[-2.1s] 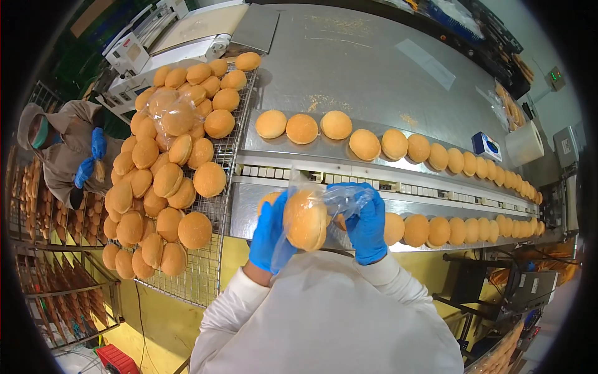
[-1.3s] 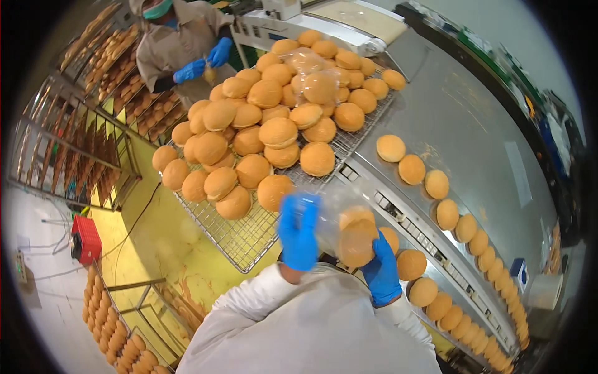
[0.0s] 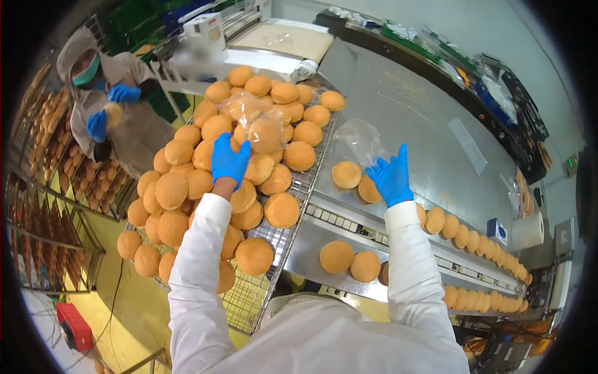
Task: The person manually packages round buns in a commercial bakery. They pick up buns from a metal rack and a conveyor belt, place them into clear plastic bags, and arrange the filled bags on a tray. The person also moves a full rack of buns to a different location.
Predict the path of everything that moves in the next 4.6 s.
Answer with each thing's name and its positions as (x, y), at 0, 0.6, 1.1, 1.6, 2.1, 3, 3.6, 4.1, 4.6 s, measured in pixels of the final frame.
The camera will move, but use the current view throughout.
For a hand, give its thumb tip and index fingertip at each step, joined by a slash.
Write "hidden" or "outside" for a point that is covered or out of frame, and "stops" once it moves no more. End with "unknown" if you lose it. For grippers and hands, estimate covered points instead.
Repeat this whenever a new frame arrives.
clear plastic bag: (360, 142) (344, 147) stops
round golden bun: (264, 136) (287, 137) (420, 273) (414, 297) (418, 312) (410, 323) (417, 319) (413, 331) (427, 331)
clear plastic bag: (257, 122) (279, 127) (420, 270) (412, 296) (415, 314) (408, 324) (414, 317) (411, 329) (420, 341)
left hand: (244, 141)/(230, 136) (277, 140)/(275, 145) (414, 270)/(420, 253) (415, 296)/(419, 285) (417, 311)/(416, 310) (419, 325)/(416, 324) (417, 307)/(415, 308) (417, 319)/(415, 316) (406, 350)/(409, 348)
right hand: (393, 152)/(377, 153) (389, 272)/(381, 257) (434, 283)/(439, 263) (430, 298)/(425, 282) (427, 310)/(433, 289) (426, 304)/(421, 300) (424, 321)/(432, 309) (421, 324)/(423, 320) (427, 350)/(426, 349)

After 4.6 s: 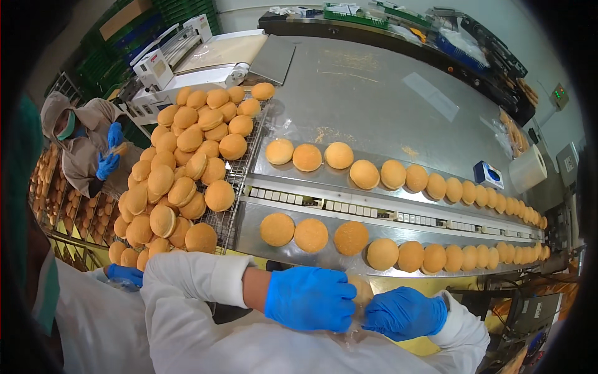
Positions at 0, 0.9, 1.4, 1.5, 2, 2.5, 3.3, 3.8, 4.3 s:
clear plastic bag: (281, 127) (281, 127) (281, 127) (281, 127) (281, 127) (281, 127) (289, 134) (362, 201) (446, 236)
round golden bun: (355, 295) (376, 252) (359, 233) (361, 233) (369, 244) (375, 224) (342, 107) (343, 113) (333, 133)
clear plastic bag: (354, 309) (376, 251) (362, 235) (363, 237) (366, 247) (341, 214) (292, 154) (370, 198) (445, 221)
left hand: (330, 319)/(334, 317) (341, 236)/(352, 224) (335, 218)/(343, 211) (341, 219)/(347, 209) (357, 221)/(366, 214) (317, 178)/(324, 173) (288, 124)/(276, 131) (373, 170)/(369, 159) (339, 132)/(327, 114)
right hand: (375, 322)/(369, 321) (410, 239)/(399, 233) (402, 246)/(395, 235) (398, 242)/(395, 231) (369, 258)/(372, 241) (383, 231)/(382, 221) (350, 121)/(354, 102) (367, 187)/(373, 164) (461, 232)/(464, 223)

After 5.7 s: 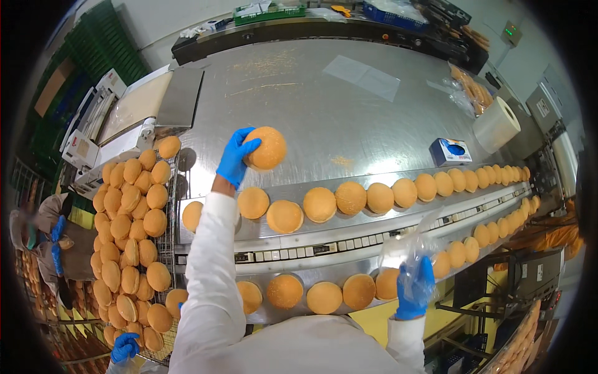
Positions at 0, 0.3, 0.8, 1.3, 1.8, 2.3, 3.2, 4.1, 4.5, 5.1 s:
clear plastic bag: (411, 257) (407, 225) (402, 220) (420, 229) (439, 233) (427, 224) (285, 181) (235, 130) stops
round golden bun: (264, 148) (374, 243) (384, 257) (387, 268) (273, 280) (196, 299) (203, 296) (203, 296) (203, 296) hidden
clear plastic bag: (407, 248) (396, 210) (387, 199) (415, 212) (436, 217) (422, 213) (271, 186) (233, 147) stops
left hand: (258, 142)/(256, 132) (358, 222)/(363, 211) (369, 240)/(373, 232) (386, 259)/(375, 243) (265, 282)/(255, 265) (190, 298)/(188, 302) (181, 322)/(180, 320) (194, 301)/(197, 297) (424, 328)/(429, 327) (484, 261)/(489, 250)
right hand: (418, 268)/(422, 255) (427, 227)/(423, 211) (422, 233)/(421, 233) (424, 257)/(413, 245) (445, 260)/(446, 242) (437, 258)/(437, 238) (270, 192)/(269, 191) (456, 290)/(452, 284) (413, 345)/(410, 347) (407, 357)/(405, 356)

